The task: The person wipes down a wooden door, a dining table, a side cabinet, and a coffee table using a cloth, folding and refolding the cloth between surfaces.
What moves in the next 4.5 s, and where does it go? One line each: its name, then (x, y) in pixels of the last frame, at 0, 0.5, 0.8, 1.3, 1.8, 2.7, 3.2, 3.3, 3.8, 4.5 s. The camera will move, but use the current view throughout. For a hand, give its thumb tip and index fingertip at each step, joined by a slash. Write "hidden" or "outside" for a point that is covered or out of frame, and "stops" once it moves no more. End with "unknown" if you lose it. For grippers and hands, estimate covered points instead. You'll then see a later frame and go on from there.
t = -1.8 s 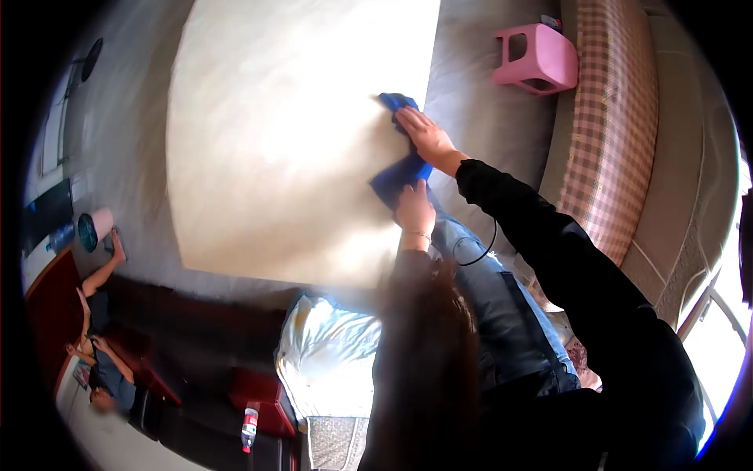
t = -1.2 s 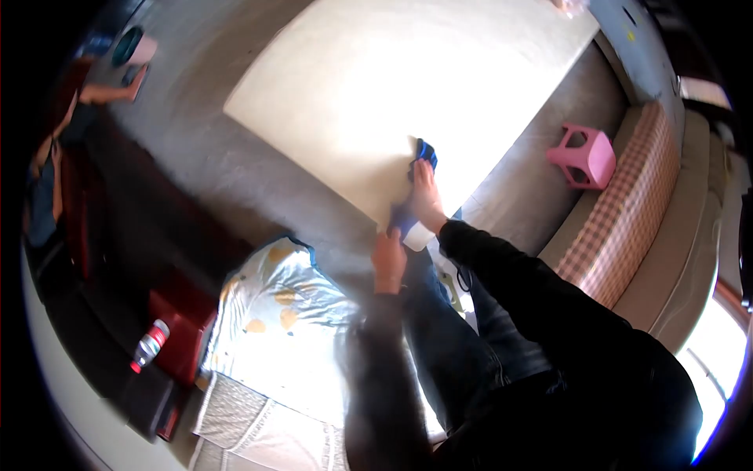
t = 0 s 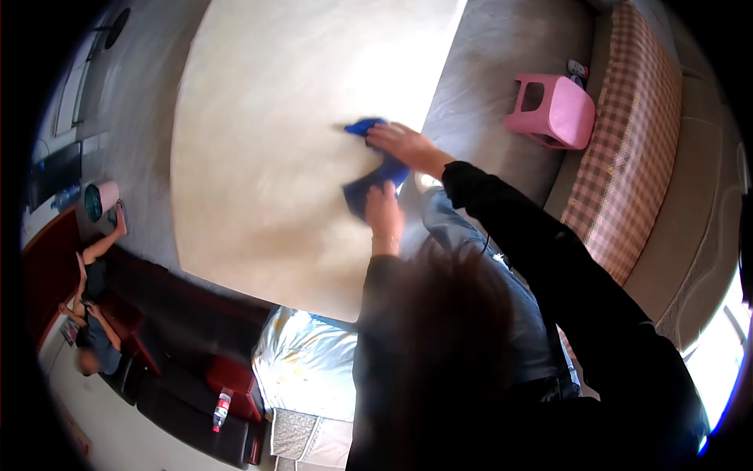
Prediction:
blue cloth: (379, 171) (383, 160) (333, 209) (311, 300) (333, 95) (430, 33) (333, 226) (333, 260) (363, 242) outside
left hand: (391, 203)/(390, 191) (376, 205)/(380, 197) (322, 252)/(324, 243) (351, 306)/(341, 301) (361, 124)/(357, 113) (420, 73)/(423, 61) (363, 259)/(356, 252) (367, 283)/(360, 277) (399, 248)/(390, 245) (501, 15)/(499, 9)
right hand: (389, 151)/(368, 139) (402, 146)/(385, 122) (351, 200)/(335, 173) (304, 296)/(294, 293) (334, 75)/(318, 77) (447, 30)/outside (335, 212)/(301, 207) (331, 251)/(299, 250) (363, 230)/(345, 237) outside

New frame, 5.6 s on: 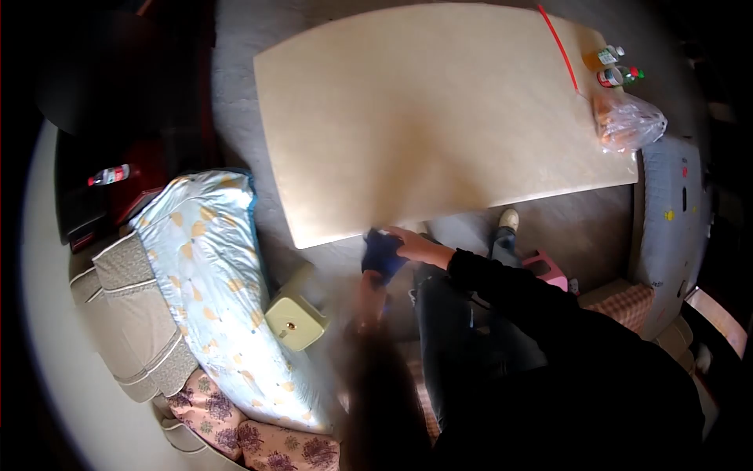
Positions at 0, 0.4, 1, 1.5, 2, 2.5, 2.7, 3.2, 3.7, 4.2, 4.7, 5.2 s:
blue cloth: (381, 253) (437, 245) (664, 331) (700, 315) (729, 245) (730, 170) (730, 153) hidden hidden hidden hidden hidden
left hand: (381, 288)/(377, 273) (418, 298)/(411, 268) (661, 325)/(668, 315) (707, 312)/(712, 306) (725, 237)/(725, 229) (729, 176)/(726, 170) (726, 146)/(724, 141) unknown
right hand: (405, 253)/(387, 231) (500, 278)/(460, 225) (665, 342)/(679, 316) (684, 333)/(690, 320) (734, 258)/(734, 253) (734, 172)/(732, 167) unknown

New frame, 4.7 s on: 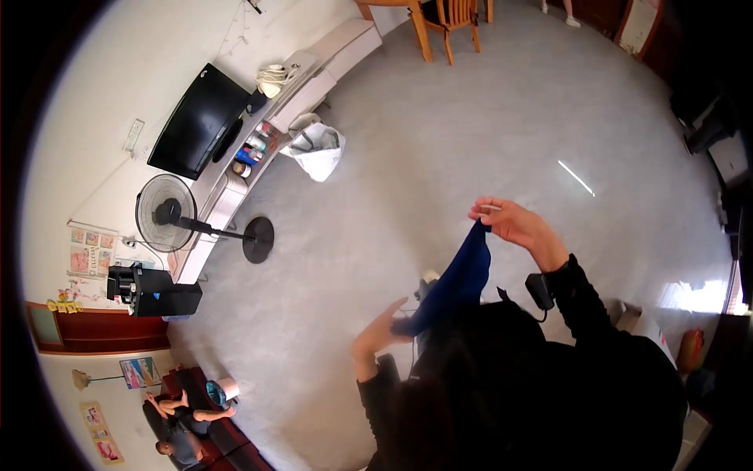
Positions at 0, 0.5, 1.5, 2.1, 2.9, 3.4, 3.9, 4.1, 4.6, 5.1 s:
blue cloth: (455, 286) (367, 111) (354, 30) outside outside outside outside outside outside outside
left hand: (410, 340)/(405, 297) (335, 143)/(328, 123) (329, 64)/(330, 57) (332, 1)/outside outside outside outside outside unknown
right hand: (485, 220)/(475, 204) (424, 85)/(423, 78) (364, 6)/(364, 5) outside outside outside outside outside outside outside

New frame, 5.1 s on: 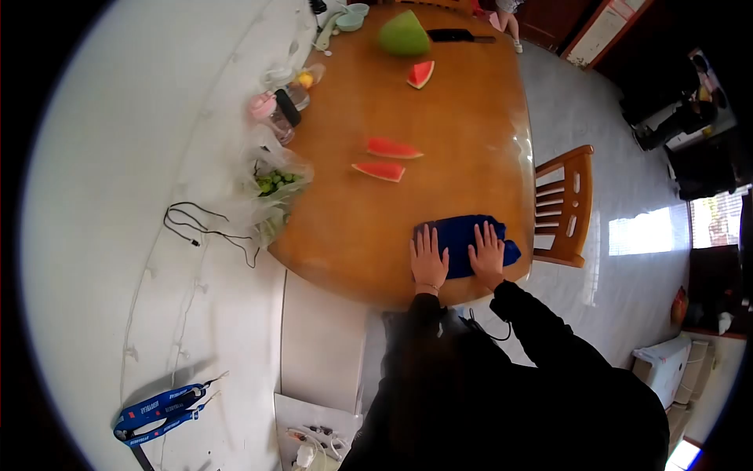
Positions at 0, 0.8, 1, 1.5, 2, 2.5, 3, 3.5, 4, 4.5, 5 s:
blue cloth: (461, 245) (341, 247) (341, 246) (381, 265) (485, 275) (503, 230) (503, 230) (496, 248) (513, 287) (616, 303) (639, 255)
left hand: (444, 247)/(432, 227) (326, 254)/(312, 237) (327, 253)/(314, 236) (360, 268)/(347, 249) (474, 269)/(462, 247) (487, 215)/(477, 193) (489, 216)/(478, 193) (480, 251)/(471, 228) (503, 277)/(493, 271) (616, 306)/(617, 295) (634, 243)/(633, 236)
right hand: (472, 246)/(476, 225) (345, 257)/(336, 238) (347, 256)/(338, 237) (397, 275)/(393, 263) (502, 281)/(505, 270) (517, 224)/(516, 214) (518, 223)/(517, 214) (510, 263)/(516, 248) (529, 295)/(530, 287) (619, 310)/(621, 306) (643, 268)/(643, 267)

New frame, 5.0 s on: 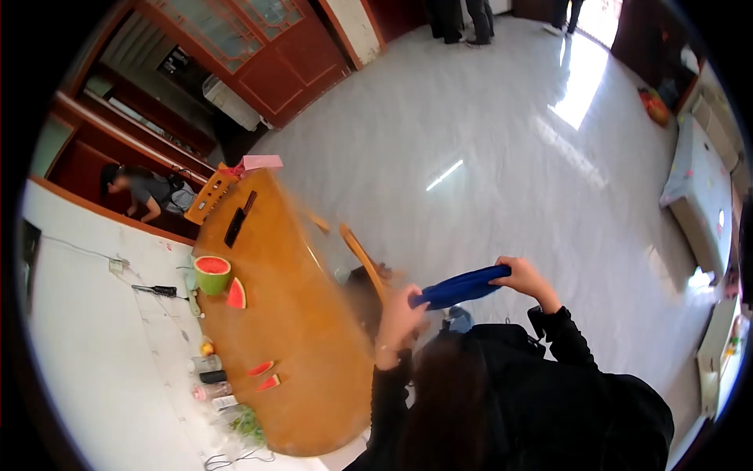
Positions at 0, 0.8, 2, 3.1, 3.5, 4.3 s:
blue cloth: (460, 287) (362, 269) (374, 285) (391, 335) (381, 297) (383, 297)
left hand: (425, 301)/(417, 296) (377, 301)/(373, 311) (381, 290)/(372, 290) (389, 328)/(387, 330) (378, 294)/(375, 295) (385, 299)/(376, 298)
right hand: (491, 281)/(498, 271) (374, 247)/(361, 248) (370, 264)/(362, 271) (392, 314)/(386, 318) (372, 259)/(363, 274) (375, 264)/(365, 277)

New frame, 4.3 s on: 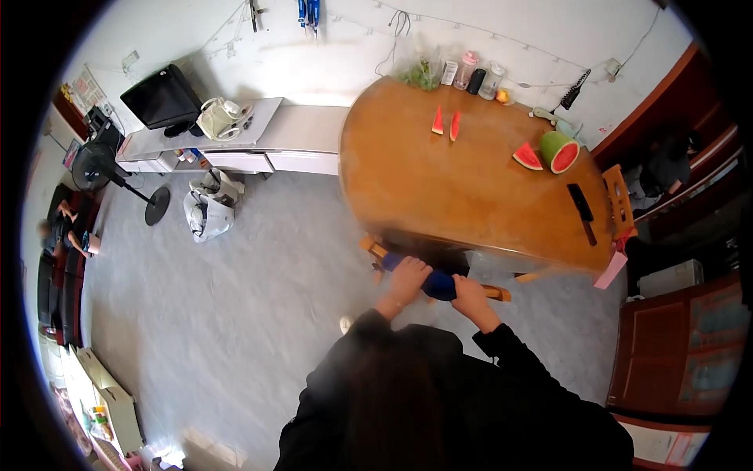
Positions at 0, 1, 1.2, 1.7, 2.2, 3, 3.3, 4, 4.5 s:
blue cloth: (426, 278) (393, 259) (406, 268) (440, 284) (425, 276) (408, 269) (424, 283) (330, 269) (268, 294)
left hand: (422, 278)/(430, 272) (399, 266)/(404, 253) (414, 277)/(420, 264) (458, 297)/(462, 285) (419, 283)/(425, 269) (413, 279)/(419, 268) (409, 300)/(419, 286) (297, 292)/(299, 278) (262, 294)/(254, 289)
right hand: (456, 296)/(454, 279) (417, 277)/(414, 267) (436, 287)/(431, 274) (476, 301)/(474, 288) (454, 295)/(455, 283) (440, 294)/(436, 276) (459, 297)/(447, 284) (351, 266)/(336, 247) (283, 275)/(274, 272)

